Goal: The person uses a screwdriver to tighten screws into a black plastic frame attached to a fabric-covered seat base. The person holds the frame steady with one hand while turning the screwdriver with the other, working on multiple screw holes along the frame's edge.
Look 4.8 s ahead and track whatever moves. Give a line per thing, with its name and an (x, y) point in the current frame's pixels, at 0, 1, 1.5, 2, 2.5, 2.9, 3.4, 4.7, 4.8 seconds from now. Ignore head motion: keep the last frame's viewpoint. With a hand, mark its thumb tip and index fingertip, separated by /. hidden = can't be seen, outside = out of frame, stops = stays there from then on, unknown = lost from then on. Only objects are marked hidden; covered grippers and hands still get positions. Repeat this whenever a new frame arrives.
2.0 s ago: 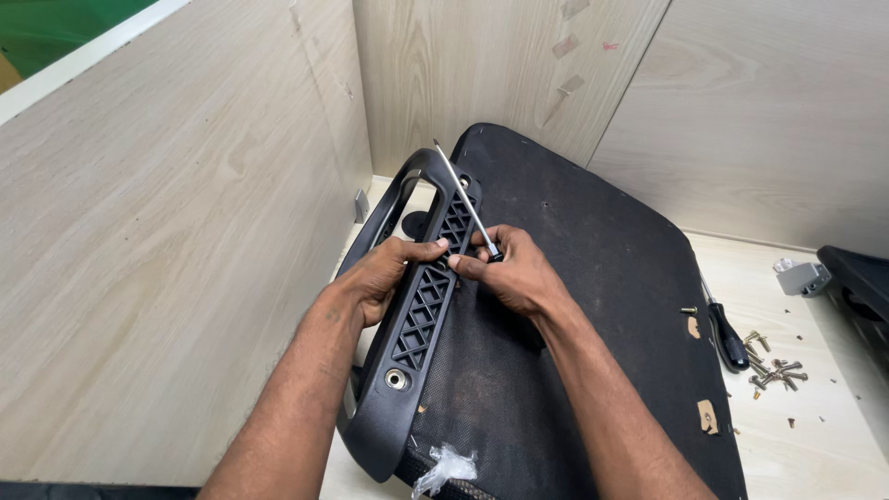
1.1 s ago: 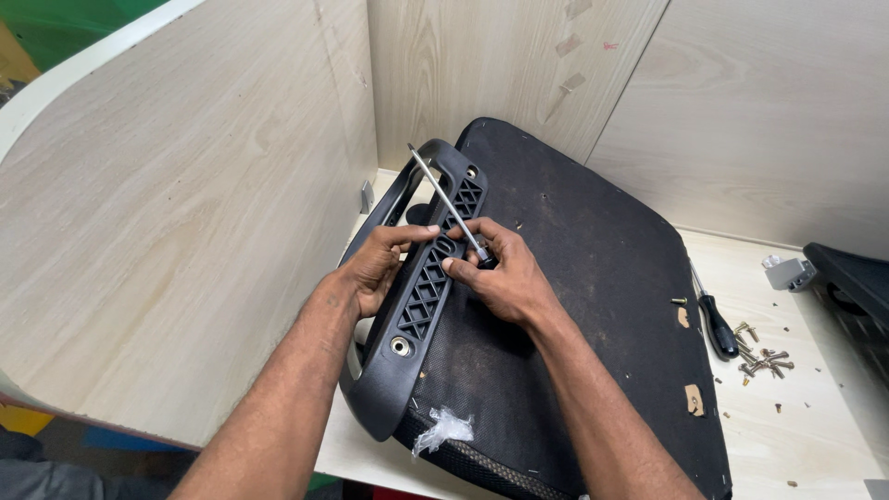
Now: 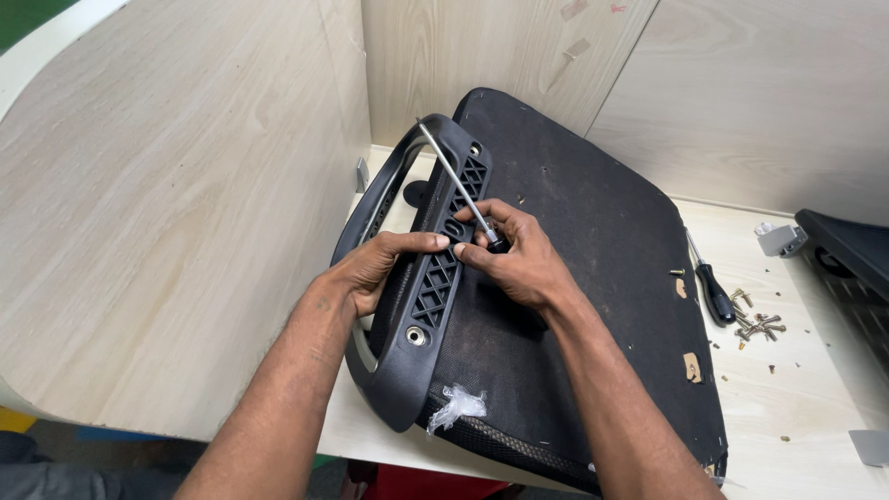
long black-handled flathead screwdriver: (492, 236) (496, 233) (520, 238) (497, 255) (471, 291) (464, 292) (456, 295) (461, 301) (464, 305)
brass screw: hidden hidden hidden (452, 255) (423, 329) (416, 334) hidden (416, 333) (415, 334)
right hand: (457, 252)/(460, 223) (485, 242)/(476, 235) (490, 234)/(494, 239) (466, 259)/(459, 263) (438, 316)/(435, 315) (430, 340)/(431, 326) (418, 341)/(431, 336) (427, 355)/(417, 328) (425, 352)/(421, 329)

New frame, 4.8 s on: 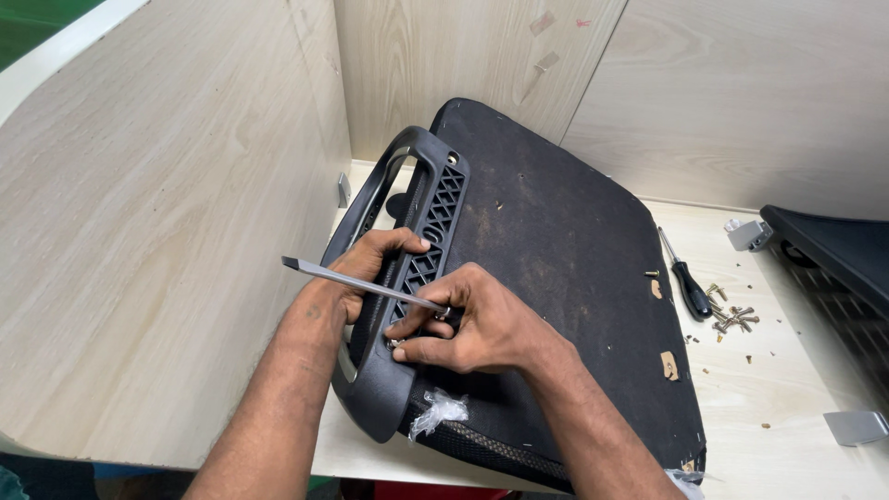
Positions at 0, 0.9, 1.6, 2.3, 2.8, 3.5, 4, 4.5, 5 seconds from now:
long black-handled flathead screwdriver: (443, 311) (490, 232) (463, 235) (477, 226) (482, 220) (472, 225) (475, 222) (472, 222) (461, 218)
brass screw: hidden (454, 218) (434, 246) (450, 240) (437, 227) (430, 231) stops
right hand: (405, 360)/(401, 338) (452, 227)/(451, 222) (452, 239)/(441, 233) (439, 203)/(458, 235) (442, 221)/(445, 215) (450, 235)/(437, 227) (445, 232)/(437, 223) stops

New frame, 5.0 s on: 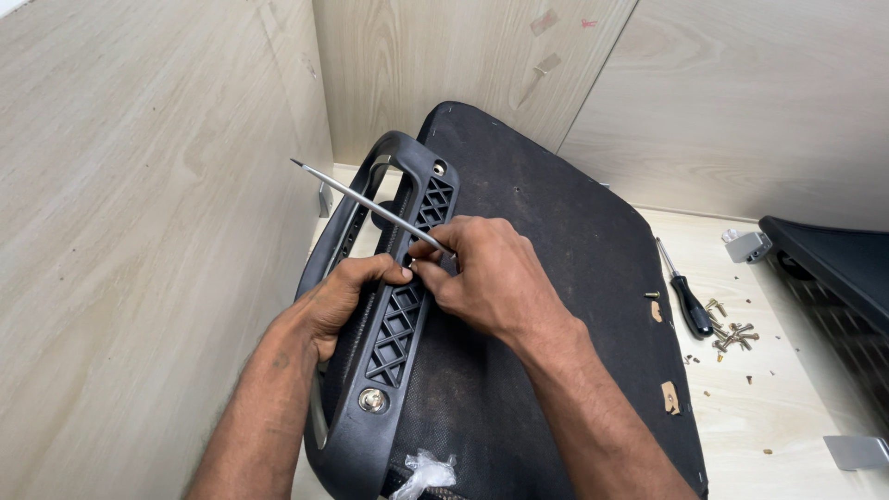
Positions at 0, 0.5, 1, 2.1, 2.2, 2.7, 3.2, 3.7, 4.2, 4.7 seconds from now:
long black-handled flathead screwdriver: (450, 253) (453, 254) (463, 254) (455, 261) (457, 263) (457, 269) (456, 265) (458, 267) (479, 248) (523, 249)
right hand: (425, 273)/(420, 255) (426, 269)/(416, 255) (425, 264)/(420, 263) (421, 267)/(417, 256) (422, 265)/(420, 262) (420, 266)/(416, 259) (423, 268)/(424, 262) (418, 272)/(422, 267) (465, 281)/(489, 219) (531, 264)/(507, 236)

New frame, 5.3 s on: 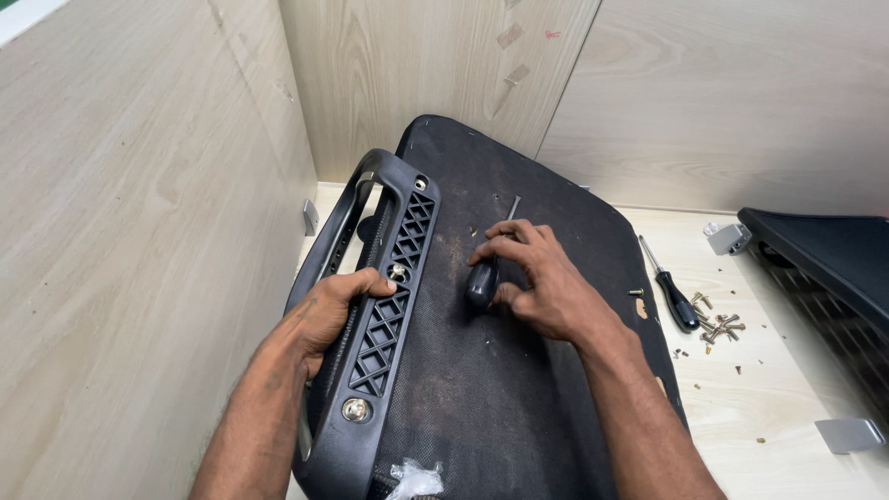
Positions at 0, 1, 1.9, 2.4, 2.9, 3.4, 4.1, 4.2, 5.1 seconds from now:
long black-handled flathead screwdriver: (496, 250) (529, 164) (486, 155) (475, 148) (472, 142) (460, 148) (464, 159) stops
right hand: (493, 304)/(467, 264) (677, 68)/(613, 60) (578, 70)/outside (562, 60)/outside (522, 68)/outside (516, 61)/outside (485, 85)/outside (511, 92)/outside (505, 99)/outside

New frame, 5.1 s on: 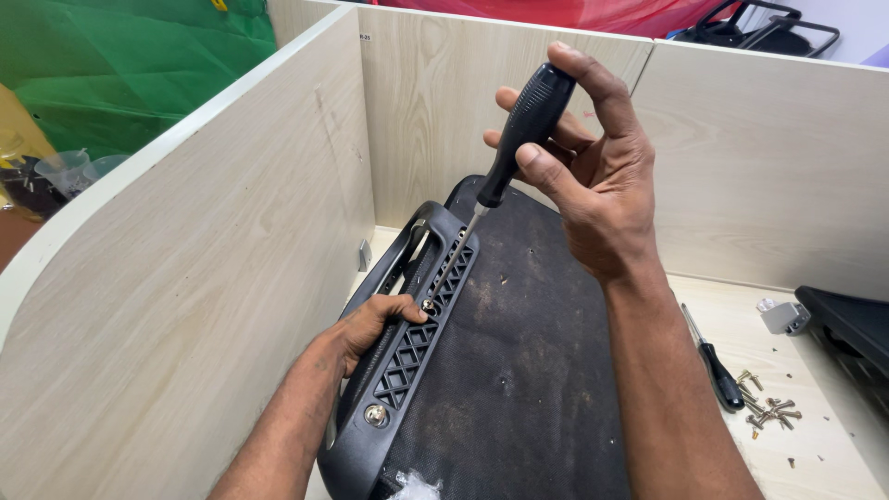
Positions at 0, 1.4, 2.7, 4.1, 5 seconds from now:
long black-handled flathead screwdriver: (482, 207) (509, 219) (576, 274) (605, 287) (630, 302)
black plastic armrest frame: (411, 332) (410, 331) (407, 337) (412, 351) (404, 352)
left hand: (416, 314)/(427, 330) (416, 311)/(428, 328) (417, 318)/(428, 322) (419, 304)/(414, 350) (418, 314)/(407, 351)
right hand: (517, 163)/(560, 68) (575, 168)/(626, 94) (590, 307)/(624, 306) (582, 328)/(593, 316) (640, 343)/(682, 333)

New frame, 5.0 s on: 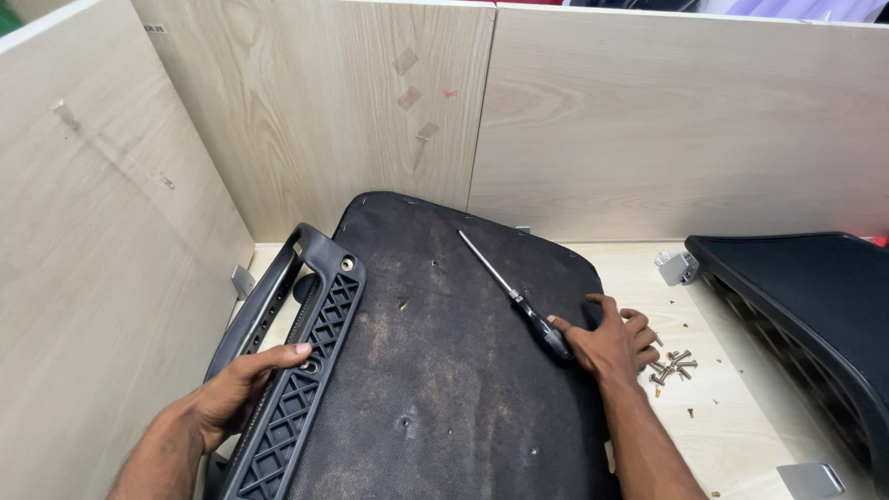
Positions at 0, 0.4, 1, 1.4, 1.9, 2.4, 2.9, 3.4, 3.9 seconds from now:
long black-handled flathead screwdriver: (520, 301) (557, 302) (557, 302) (589, 298) (608, 311) (628, 361) stops
short black-handled screwdriver: (613, 324) (613, 324) (627, 317) (606, 297) (618, 289) (492, 257) (351, 299) (230, 360) (161, 390)
brass screw: (307, 365) (307, 365) (307, 365) (307, 365) (307, 365) (307, 365) (307, 365) (275, 363) (269, 367)
left hand: (299, 348)/(301, 388) (296, 349)/(301, 385) (292, 351)/(301, 390) (296, 351)/(303, 391) (297, 350)/(304, 387) (302, 345)/(317, 381) (296, 375)/(300, 363) stops
right hand: (551, 324)/(591, 305) (563, 328)/(620, 336) (615, 340)/(618, 327) (622, 321)/(615, 312) (620, 310)/(626, 297) (545, 226)/(558, 211) (448, 227)/(460, 200) (368, 239)/(399, 184) (360, 252)/(330, 183)

